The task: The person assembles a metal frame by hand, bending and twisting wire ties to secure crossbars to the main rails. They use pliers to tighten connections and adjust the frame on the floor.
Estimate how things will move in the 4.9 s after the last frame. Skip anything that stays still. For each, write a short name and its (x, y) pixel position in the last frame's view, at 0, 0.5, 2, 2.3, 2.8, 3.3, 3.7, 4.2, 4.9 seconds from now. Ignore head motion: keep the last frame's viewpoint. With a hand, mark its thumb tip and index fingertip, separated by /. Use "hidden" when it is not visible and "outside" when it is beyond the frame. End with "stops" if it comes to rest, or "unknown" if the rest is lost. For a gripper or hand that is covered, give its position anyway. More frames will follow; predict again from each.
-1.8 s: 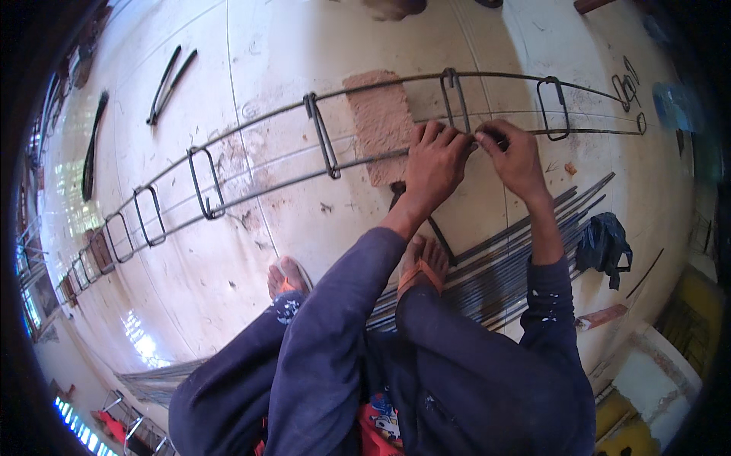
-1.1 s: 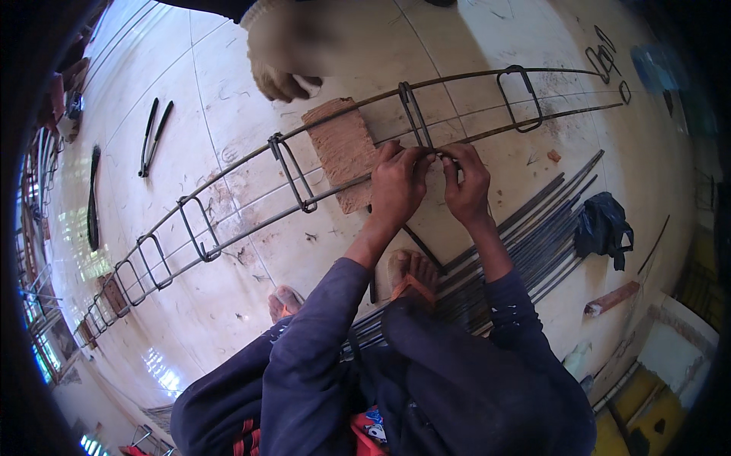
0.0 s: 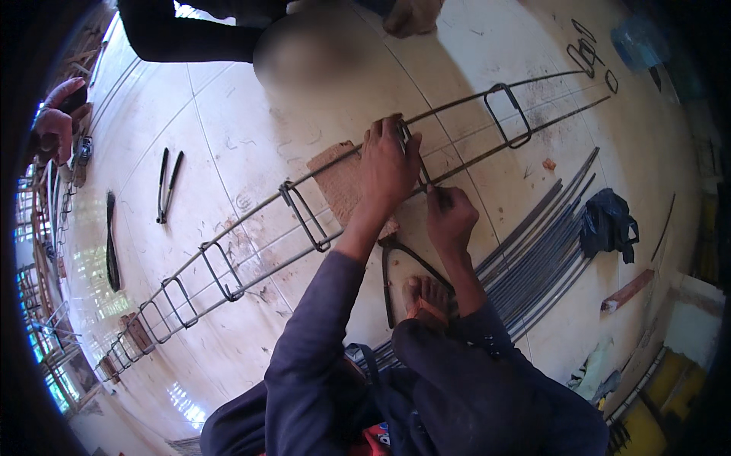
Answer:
dark steel pincers: (394, 249) (394, 249) (394, 249) (394, 249) (401, 252) (415, 266) (455, 252) (490, 211) (454, 212)
left hand: (417, 141)/(398, 119) (406, 123)/(399, 123) (408, 119)/(397, 121) (404, 129)/(393, 120) (420, 263)/(400, 259) (444, 267)/(427, 268) (479, 246)/(472, 243) (431, 209)/(430, 205) (443, 216)/(441, 208)
right hand: (433, 190)/(438, 194) (436, 189)/(437, 202) (434, 196)/(433, 196) (439, 196)/(434, 199) (425, 264)/(428, 249) (419, 295)/(425, 275) (469, 277)/(473, 255) (506, 233)/(505, 212) (495, 229)/(487, 206)

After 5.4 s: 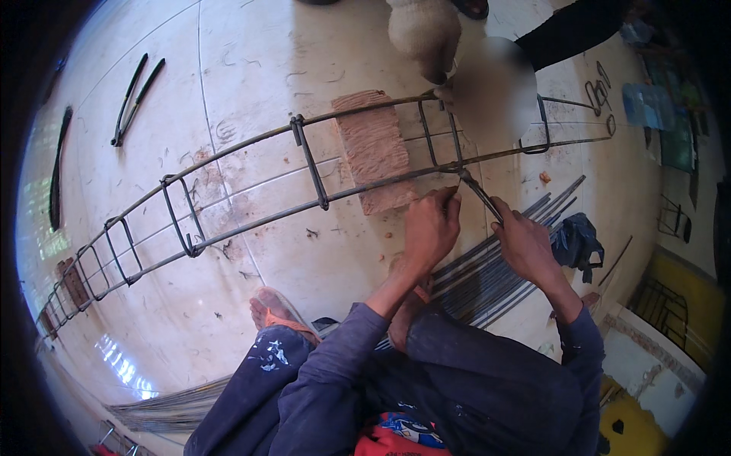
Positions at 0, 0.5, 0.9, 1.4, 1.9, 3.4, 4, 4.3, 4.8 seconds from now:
dark steel pincers: (485, 199) (487, 202) (469, 208) (471, 215) (474, 214) (474, 192) (485, 214) (478, 195) (487, 219)
left hand: (456, 195)/(451, 189) (435, 169)/(445, 162) (436, 168)/(444, 161) (436, 169)/(443, 162) (435, 168)/(447, 164) (495, 187)/(487, 198) (504, 187)/(487, 198) (506, 186)/(497, 193) (502, 184)/(491, 199)
right hand: (499, 224)/(498, 197) (501, 223)/(492, 202) (470, 229)/(467, 210) (463, 234)/(454, 220) (476, 231)/(464, 240) (495, 243)/(486, 256) (502, 246)/(494, 249) (499, 256)/(510, 230) (513, 238)/(494, 257)

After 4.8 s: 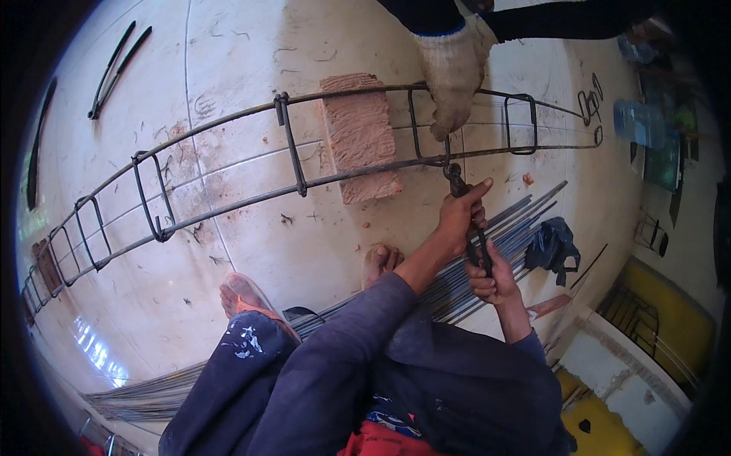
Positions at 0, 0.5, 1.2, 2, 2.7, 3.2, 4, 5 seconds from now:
dark steel pincers: (471, 217) (463, 188) (463, 190) (459, 184) (438, 198) (442, 205) (441, 201) (419, 222)
left hand: (488, 182)/(476, 196) (490, 183)/(482, 192) (492, 180)/(483, 191) (486, 181)/(485, 187) (448, 202)/(447, 204) (458, 220)/(440, 210) (463, 231)/(440, 212) (221, 234)/(210, 230)
right hand: (494, 237)/(473, 255) (480, 250)/(484, 236) (483, 252)/(495, 228) (485, 255)/(487, 242) (443, 264)/(446, 239) (439, 262)/(456, 222) (438, 239)/(438, 226) (375, 244)/(366, 251)

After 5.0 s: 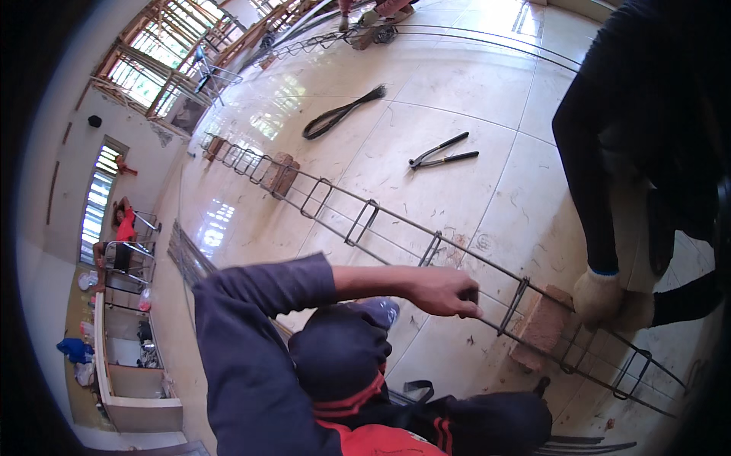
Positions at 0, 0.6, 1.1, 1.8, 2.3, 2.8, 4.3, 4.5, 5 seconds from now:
looped bundle of tie wire: (339, 113) (339, 113) (341, 125) (385, 122) (394, 190) (306, 291) (366, 259) stops
left hand: (478, 318)/(462, 311) (347, 138)/(340, 126) (330, 145)/(328, 135) (385, 99)/(383, 102) (391, 146)/(397, 147) (285, 259)/(270, 185) (335, 232)/(315, 185) (338, 234)/(322, 185) (338, 231)/(322, 184)
right hand: (494, 396)/(484, 397) (407, 326)/(398, 326) (408, 323)/(392, 324) (558, 411)/(556, 416) (535, 357)/(538, 345) (474, 400)/(476, 393) (383, 294)/(386, 275) (386, 296)/(388, 278) (384, 303)/(388, 280)

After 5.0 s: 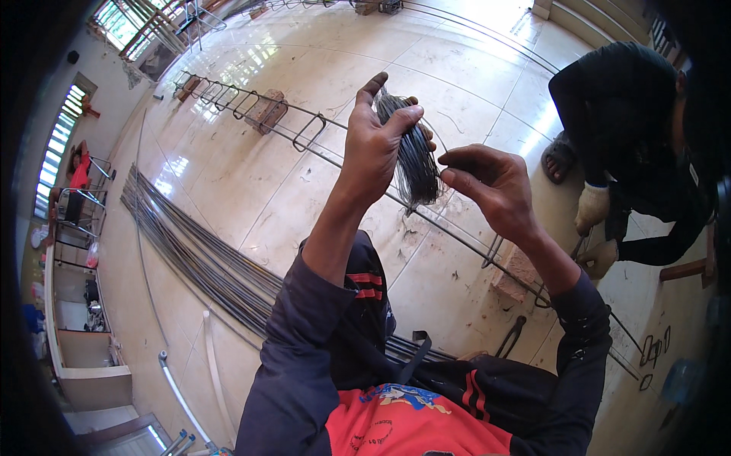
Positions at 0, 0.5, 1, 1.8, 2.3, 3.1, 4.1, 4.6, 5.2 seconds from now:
looped bundle of tie wire: (413, 154) (417, 153) (430, 154) (455, 173) (443, 169) (423, 129) (350, 130) (222, 120) (289, 232)
few thin wire strands: hidden hidden hidden hidden hidden hidden hidden (602, 215) (426, 141)
left hand: (417, 108)/(386, 81) (425, 113)/(399, 80) (436, 124)/(416, 88) (460, 155)/(432, 118) (436, 147)/(417, 130) (414, 134)/(399, 122) (367, 115)/(358, 119) (246, 92)/(237, 94) (326, 242)/(319, 238)
right hand: (445, 176)/(443, 162) (455, 174)/(458, 175) (462, 163)/(465, 171) (472, 162)/(482, 174) (457, 164)/(462, 182) (427, 209)/(434, 216) (488, 386)/(495, 381) unknown

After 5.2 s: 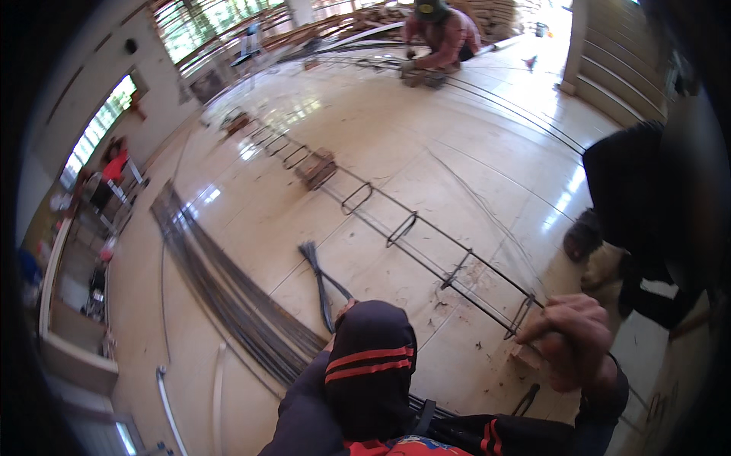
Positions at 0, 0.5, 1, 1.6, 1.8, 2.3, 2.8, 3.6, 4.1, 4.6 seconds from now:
looped bundle of tie wire: (323, 285) (416, 265) stops
few thin wire strands: (497, 226) (391, 236) (314, 243) (441, 268) (525, 204) (596, 230) (590, 238) (589, 243) (589, 246) (578, 258)
left hand: (357, 301)/(350, 296) (379, 131)/(411, 138) (212, 67)/(222, 64) (392, 124)/(395, 115) (505, 229)/(513, 219) (548, 263)/(556, 260) (547, 266)/(559, 259) (561, 261)/(572, 257) (566, 260)/(569, 258) (565, 257)/(571, 266)
right hand: (539, 340)/(529, 340) (430, 315)/(437, 307) (430, 333)/(420, 301) (459, 340)/(456, 337) (548, 242)/(554, 208) (625, 224)/(655, 180) (626, 227)/(640, 196) (609, 239)/(614, 216) (607, 240)/(610, 223) (588, 259)/(596, 245)

